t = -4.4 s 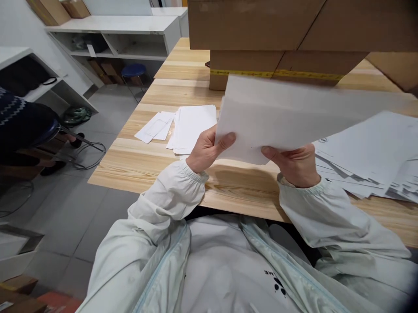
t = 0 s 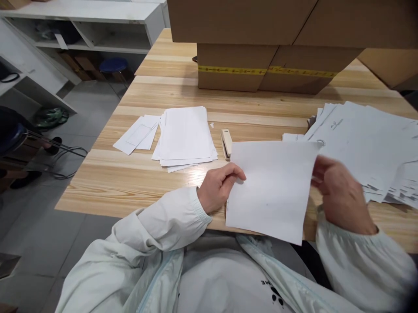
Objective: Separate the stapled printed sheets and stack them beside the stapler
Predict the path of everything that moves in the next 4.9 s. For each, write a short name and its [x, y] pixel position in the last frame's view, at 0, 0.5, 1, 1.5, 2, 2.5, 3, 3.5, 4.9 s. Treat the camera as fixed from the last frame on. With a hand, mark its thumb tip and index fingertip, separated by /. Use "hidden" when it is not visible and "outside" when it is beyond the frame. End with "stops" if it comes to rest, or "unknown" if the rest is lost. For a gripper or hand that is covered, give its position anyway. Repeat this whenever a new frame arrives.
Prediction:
white paper packet with printed tables: [271, 190] [310, 170] [363, 143] stops
white paper packet with blank back: [185, 133] [185, 133] [185, 133] [183, 128] [181, 127] [182, 128] [184, 130] [176, 114] [215, 177]
left hand: [234, 175]/[243, 181] [197, 141]/[196, 135] [199, 157]/[199, 148] [191, 143]/[192, 147] [197, 150]/[194, 150] [198, 150]/[194, 149] [195, 155]/[195, 157] [125, 112]/[151, 110] [204, 161]/[209, 154]

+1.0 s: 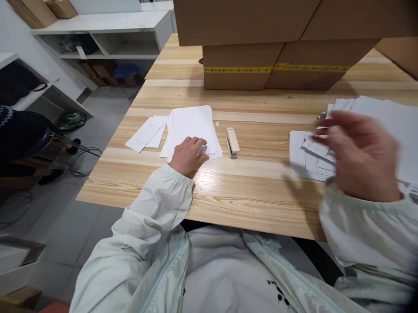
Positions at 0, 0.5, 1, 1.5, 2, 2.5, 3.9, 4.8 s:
white paper packet with blank back: [191, 128] [188, 127] [187, 126] [187, 127] [189, 128] [181, 113] [219, 173] [220, 163]
left hand: [205, 156]/[205, 147] [196, 141]/[197, 146] [203, 148]/[199, 149] [203, 148]/[200, 147] [200, 153]/[200, 155] [137, 114]/[160, 111] [209, 158]/[213, 152] [205, 148]/[209, 145]
right hand: [311, 130]/[304, 119] [219, 129]/[215, 128] [207, 143]/[206, 139] [209, 142]/[206, 138] [207, 150]/[205, 127] [211, 147]/[213, 137] [344, 113]/[332, 139] [298, 137]/[292, 141]

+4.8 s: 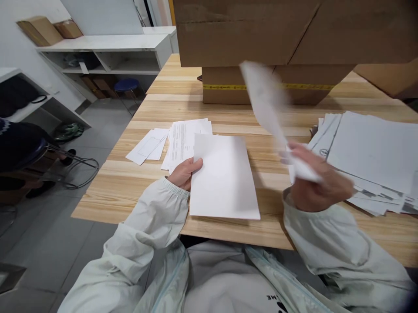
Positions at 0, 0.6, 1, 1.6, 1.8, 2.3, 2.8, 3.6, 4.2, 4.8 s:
white paper packet with blank back: [223, 177] [221, 164] [220, 164] [253, 168] [256, 172] [260, 183] [240, 238] [232, 232] [232, 245] [265, 205]
left hand: [207, 161]/[211, 157] [193, 151]/[202, 147] [199, 152]/[203, 151] [231, 170]/[226, 158] [238, 170]/[229, 158] [255, 169]/[236, 153] [255, 157]/[242, 155] [213, 244]/[205, 253] [226, 279]/[225, 252] [268, 221]/[243, 182]
right hand: [298, 152]/[291, 156] [257, 183]/[240, 176] [271, 170]/[278, 146] [258, 181]/[260, 171] [257, 182]/[261, 169] [271, 177]/[278, 164] [243, 183]/[242, 181] [234, 196]/[231, 198] [278, 221]/[252, 197] [279, 206]/[266, 184]

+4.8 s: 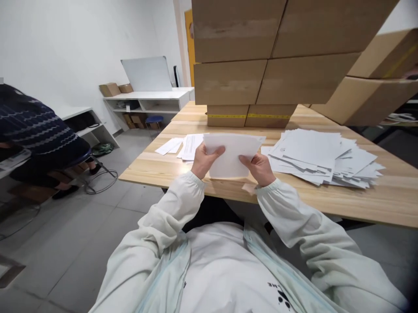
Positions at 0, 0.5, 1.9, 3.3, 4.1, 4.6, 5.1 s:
white paper packet with blank back: [232, 155] [233, 152] [244, 152] [240, 170] [237, 162] [246, 150] [258, 134]
left hand: [226, 146]/[220, 141] [228, 136]/[224, 136] [228, 140]/[219, 132] [230, 166]/[233, 162] [221, 162]/[228, 163] [202, 154]/[203, 152] [203, 156]/[202, 155]
right hand: [240, 156]/[237, 153] [240, 150]/[238, 148] [252, 148]/[255, 151] [209, 141]/[209, 146] [247, 151]/[247, 151] unknown

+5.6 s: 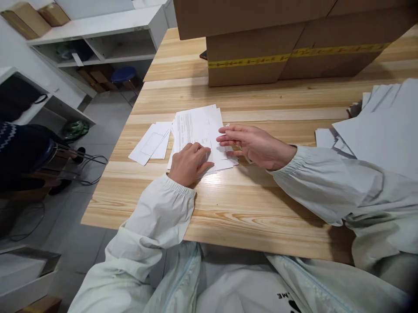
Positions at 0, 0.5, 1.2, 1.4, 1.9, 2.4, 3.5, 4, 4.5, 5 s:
white paper packet with printed text: [199, 135] [197, 133] [198, 131] [199, 132] [226, 104] [237, 119] [223, 176] [227, 149] [214, 155] [297, 138]
left hand: [212, 163]/[209, 153] [210, 154]/[206, 149] [199, 149]/[203, 149] [198, 145]/[202, 145] [153, 123]/[170, 120] [187, 138]/[195, 128] [211, 157]/[216, 148] [194, 140]/[207, 137] [190, 138]/[200, 133] [249, 168]/[249, 152]
right hand: [224, 131]/[220, 133] [218, 124]/[214, 127] [217, 139]/[212, 128] [215, 144]/[208, 135] [250, 113]/[249, 108] [263, 129]/[261, 127] [329, 72]/[329, 80] [254, 153]/[250, 139] [247, 176]/[232, 175] [274, 164]/[276, 155]

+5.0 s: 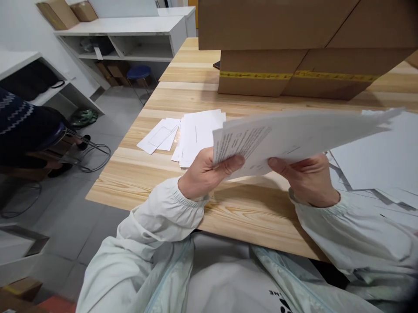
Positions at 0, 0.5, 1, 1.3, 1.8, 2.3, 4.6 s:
white paper packet with printed text: [287, 141] [273, 156] [288, 214] [287, 207] [283, 203] [277, 209] [320, 136]
left hand: [244, 157]/[246, 146] [247, 161]/[247, 152] [255, 192]/[254, 166] [253, 193]/[263, 186] [252, 188]/[262, 181] [250, 186]/[258, 179] [209, 154]/[218, 151]
right hand: [267, 162]/[269, 154] [266, 165]/[271, 154] [290, 180]/[284, 171] [287, 180]/[283, 173] [280, 137]/[271, 134] [220, 142]/[218, 145] [321, 147]/[311, 129]

